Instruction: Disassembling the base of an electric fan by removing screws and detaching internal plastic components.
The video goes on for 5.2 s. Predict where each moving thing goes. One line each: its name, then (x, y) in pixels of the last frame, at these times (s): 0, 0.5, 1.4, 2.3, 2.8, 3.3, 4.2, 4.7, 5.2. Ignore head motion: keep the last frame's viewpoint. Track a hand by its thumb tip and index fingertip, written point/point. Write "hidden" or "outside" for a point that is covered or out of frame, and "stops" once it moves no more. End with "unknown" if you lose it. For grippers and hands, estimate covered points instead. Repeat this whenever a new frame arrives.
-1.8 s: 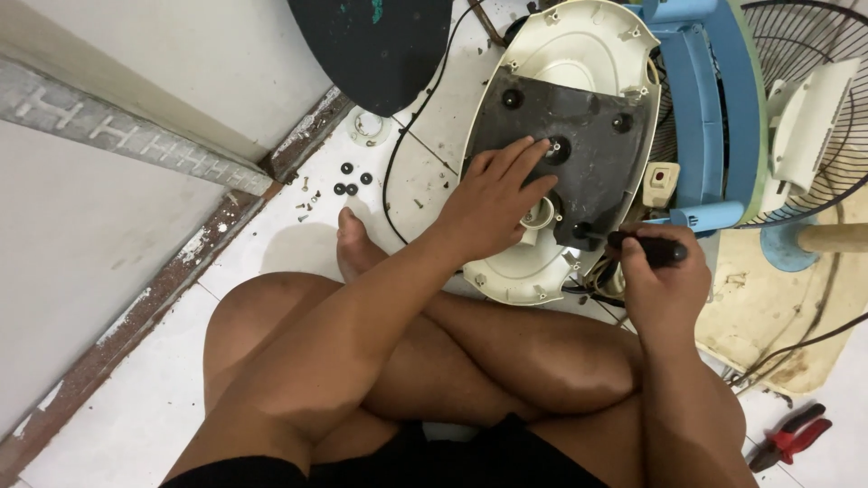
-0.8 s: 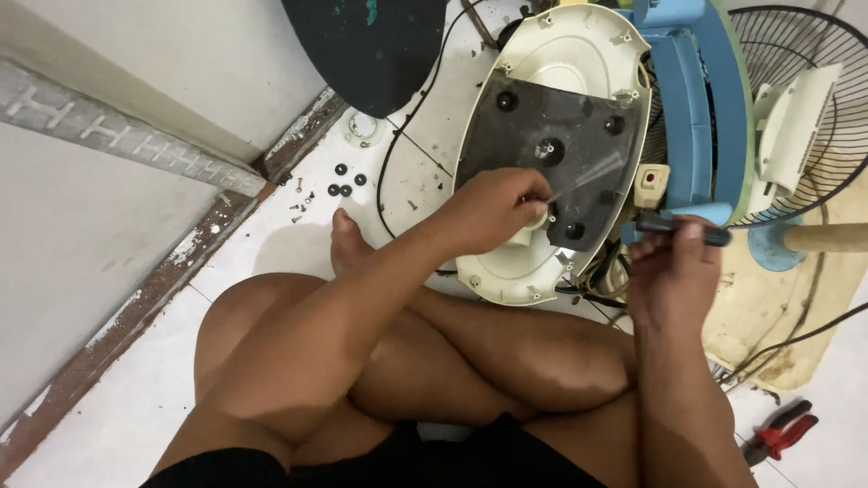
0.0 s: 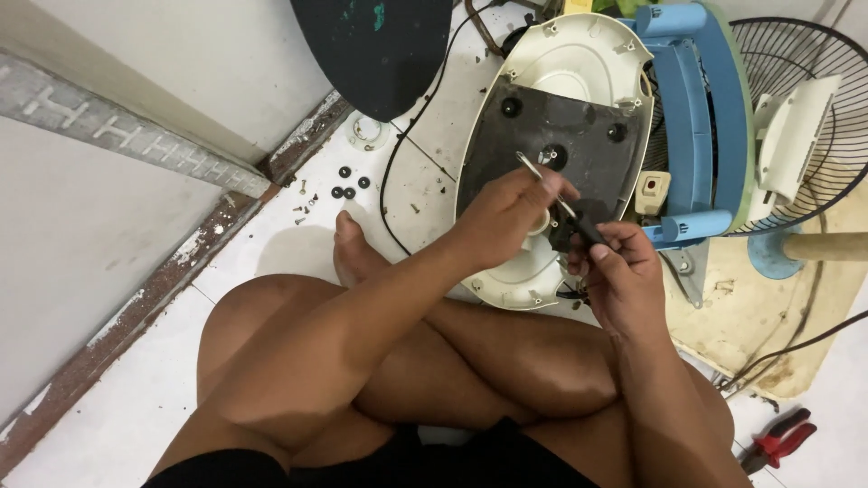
black-handled screwdriver: (575, 218) (581, 221) (610, 238) (650, 282) (670, 293) (678, 291) (567, 295) stops
left hand: (552, 185)/(571, 197) (562, 204)/(563, 197) (570, 215)/(568, 213) (518, 217)/(539, 157) (518, 219)/(537, 158) (524, 218)/(539, 158) (516, 218)/(538, 155) (538, 237)/(547, 214) (543, 248)/(549, 229)
right hand: (598, 250)/(602, 231) (583, 248)/(594, 229) (593, 242)/(578, 227) (617, 286)/(626, 273) (606, 268)/(622, 256) (612, 261)/(627, 243) (561, 288)/(552, 268) (574, 269)/(588, 235) (588, 250)/(603, 236)

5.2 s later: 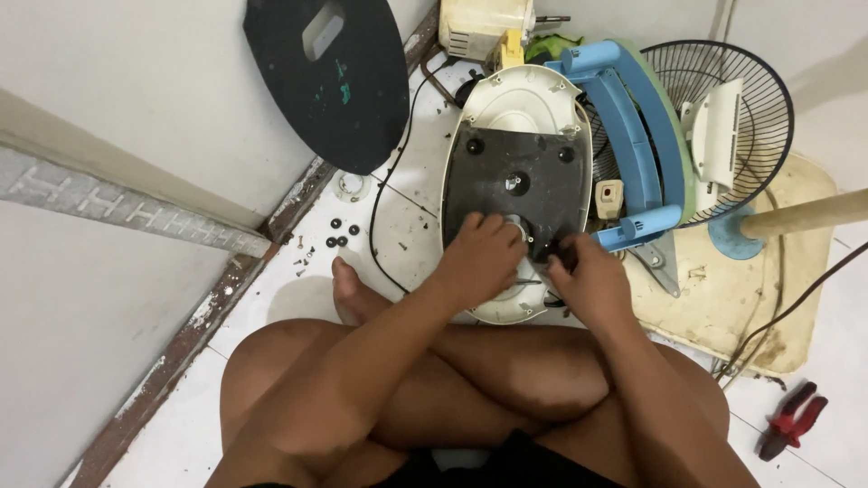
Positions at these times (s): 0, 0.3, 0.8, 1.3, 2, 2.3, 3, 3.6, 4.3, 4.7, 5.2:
dark gray notched weight plate: (517, 186) (517, 186) (533, 196) (533, 194) (536, 196) (550, 206) (535, 251) (518, 253) (516, 254) (510, 262) (508, 261)
left hand: (512, 268)/(514, 250) (495, 242)/(512, 180) (498, 211)/(563, 141) (502, 221)/(554, 137) (496, 222)/(559, 144) (503, 230)/(581, 152) (545, 243)/(574, 116) (452, 196)/(464, 172) (450, 204)/(463, 165) (452, 215)/(461, 171) (452, 213)/(460, 168)
right hand: (553, 263)/(565, 250) (565, 246)/(601, 217) (562, 239)/(592, 212) (559, 238)/(588, 214) (561, 238)/(582, 217) (599, 231)/(601, 207) (592, 278)/(576, 261) (580, 293)/(568, 255) (578, 298)/(570, 258) stops

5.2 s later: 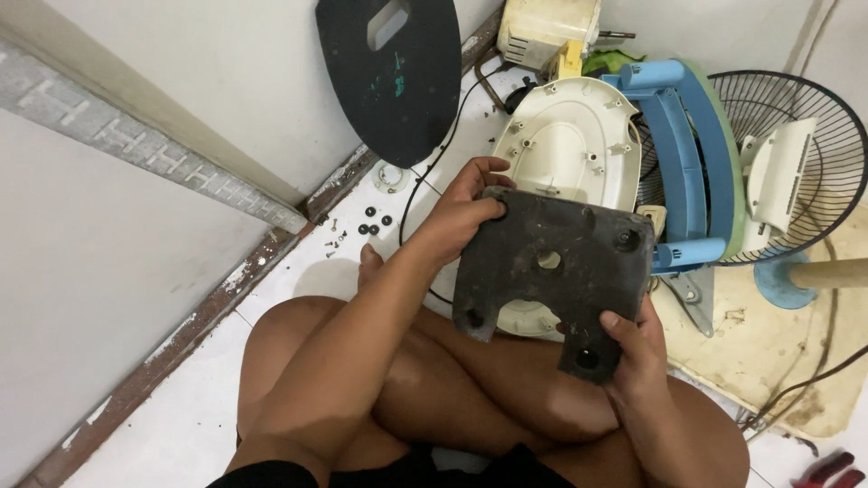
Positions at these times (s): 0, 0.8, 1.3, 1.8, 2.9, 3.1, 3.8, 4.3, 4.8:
dark gray notched weight plate: (551, 268) (552, 269) (563, 263) (559, 267) (590, 254) (594, 254) (608, 250) (568, 281) (554, 241)
small metal screw: hidden (498, 207) hidden hidden hidden hidden hidden (423, 248) (423, 248)
left hand: (494, 211)/(509, 167) (491, 215)/(491, 209) (502, 238)/(513, 201) (507, 240)/(509, 204) (410, 239)/(416, 239) (409, 258)/(411, 259) (504, 219)/(503, 231) (606, 284)/(576, 194) (690, 388)/(673, 250)
right hand: (610, 320)/(605, 278) (602, 321)/(607, 272) (613, 316)/(618, 267) (608, 321)/(611, 274) (634, 304)/(642, 278) (636, 302)/(647, 281) (659, 301)/(648, 277) (586, 340)/(608, 303) (622, 329)/(636, 271)

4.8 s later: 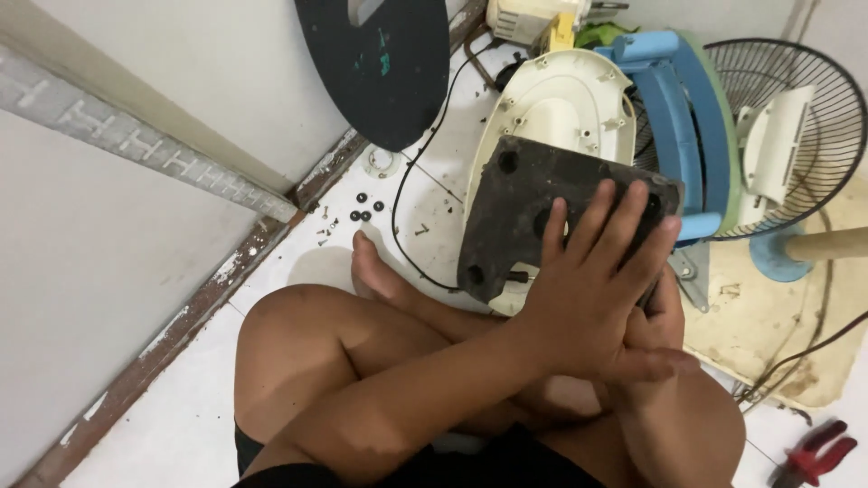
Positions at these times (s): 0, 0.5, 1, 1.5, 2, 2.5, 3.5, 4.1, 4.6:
dark gray notched weight plate: (549, 217) (535, 216) (464, 207) (541, 169) (555, 167) (549, 173) (591, 201) (708, 220) (809, 303)
cream oval fan base: (551, 156) (551, 156) (551, 156) (551, 156) (551, 156) (551, 156) (551, 156) (551, 156) (557, 183)
left hand: (688, 360)/(671, 221) (484, 296)/(488, 130) (374, 223)/(399, 143) (489, 154)/(505, 108) (512, 160)/(511, 125) (526, 163)/(511, 150) (405, 211)/(420, 204) (486, 157)/(463, 129) (480, 174)/(474, 159)
right hand: (620, 304)/(633, 246) (529, 319)/(575, 220) (431, 342)/(457, 217) (525, 274)/(552, 168) (566, 251)/(575, 162) (572, 237)/(570, 167) (616, 205)/(632, 164) (796, 244)/(838, 204) outside

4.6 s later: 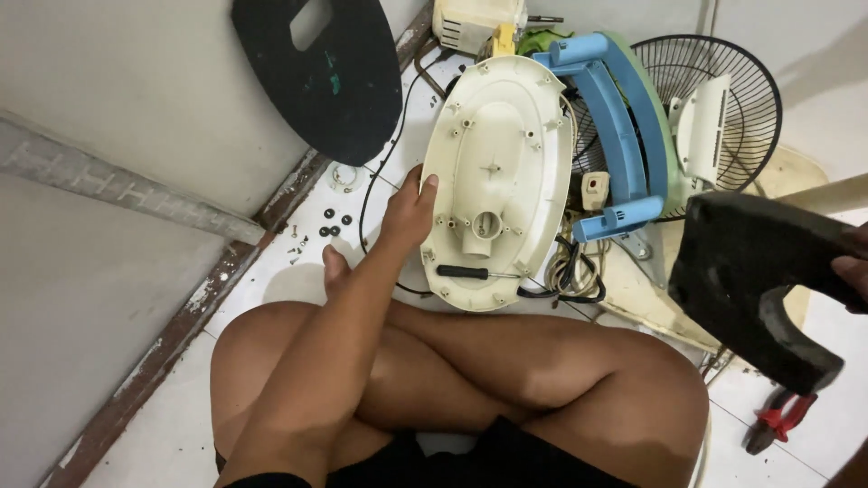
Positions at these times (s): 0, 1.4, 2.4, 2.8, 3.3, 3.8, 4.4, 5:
dark gray notched weight plate: (759, 271) (730, 258) (702, 255) stops
left hand: (431, 182)/(426, 168) (431, 187)/(423, 175) (430, 192)/(417, 177) (433, 187)/(422, 180) (430, 187)/(422, 179) (431, 188)/(421, 179) (431, 188)/(421, 179) (495, 221)/(508, 193)
right hand: (846, 266)/(826, 238) (798, 194)/(803, 199) (733, 228)/(767, 226) (516, 206)/(521, 208) (509, 208)/(519, 197) (511, 194)/(522, 191) (517, 191)/(523, 192) (524, 213)/(514, 210)

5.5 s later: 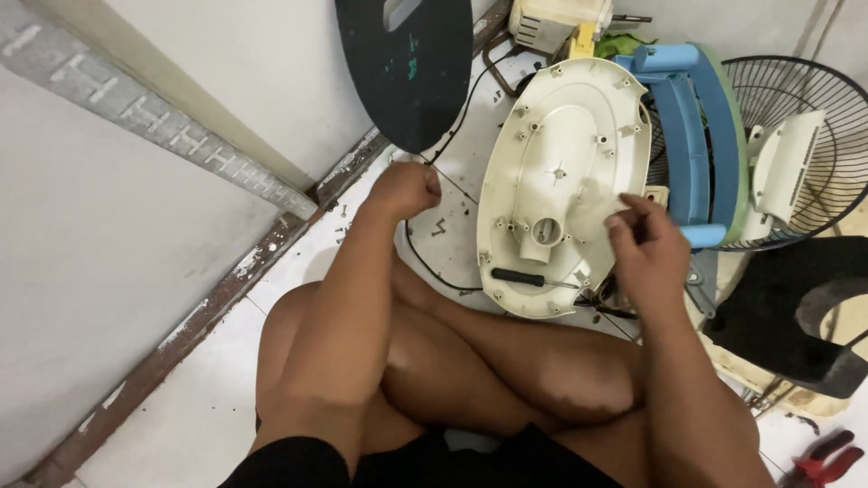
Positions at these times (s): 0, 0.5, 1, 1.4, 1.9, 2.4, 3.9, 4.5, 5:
black-handled screwdriver: (534, 279) (534, 279) (534, 279) (534, 279) (534, 279) (534, 279) (516, 266) (630, 215) (624, 213)
left hand: (441, 201)/(440, 197) (442, 224)/(447, 220) (436, 235)/(448, 225) (430, 230)/(436, 228) (423, 225)/(429, 230) (438, 234)/(437, 211) (512, 195)/(497, 161) (441, 197)/(452, 191) (532, 283)/(537, 278)
right hand: (613, 222)/(621, 200) (623, 207)/(624, 193) (621, 209)/(621, 193) (629, 207)/(629, 190) (634, 205)/(635, 189) (635, 204)/(635, 188) (524, 282)/(523, 260) (627, 217)/(644, 201) (624, 215)/(646, 189)

